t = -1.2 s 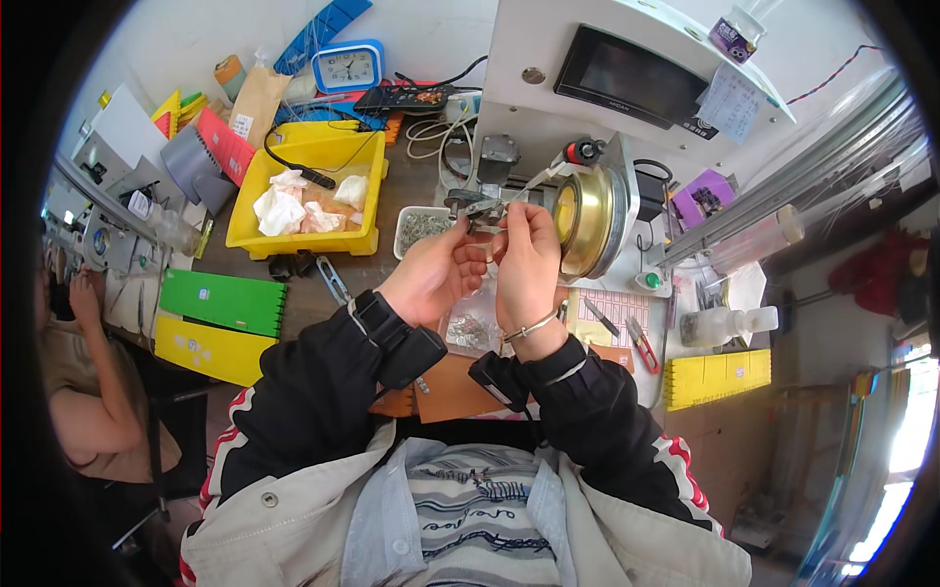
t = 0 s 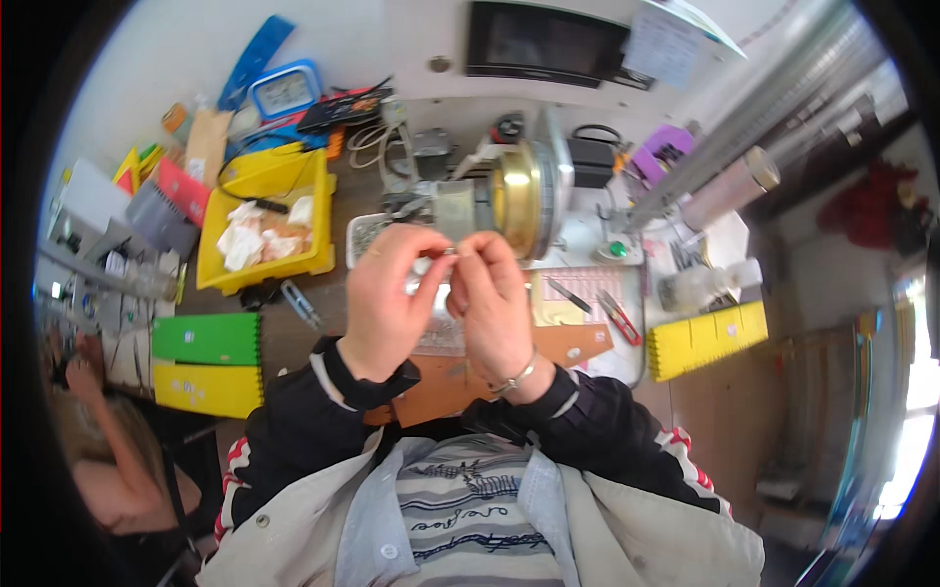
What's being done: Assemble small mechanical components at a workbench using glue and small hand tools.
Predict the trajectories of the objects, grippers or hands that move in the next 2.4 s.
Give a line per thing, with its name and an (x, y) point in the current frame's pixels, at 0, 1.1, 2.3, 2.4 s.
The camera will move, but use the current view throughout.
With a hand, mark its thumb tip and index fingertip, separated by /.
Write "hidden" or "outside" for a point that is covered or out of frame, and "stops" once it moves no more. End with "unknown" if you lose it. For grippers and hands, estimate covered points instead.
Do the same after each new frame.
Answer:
small metal component: (452, 251) (435, 229) (473, 273) (472, 273)
small white glue bottle: (736, 276) (763, 266) (583, 326) (584, 327)
left hand: (441, 257)/(439, 246) (418, 235)/(422, 225) (450, 291)/(453, 271) (452, 292)/(454, 272)
right hand: (463, 245)/(459, 250) (749, 266)/(751, 272) (566, 344)/(586, 290) (563, 343)/(592, 291)

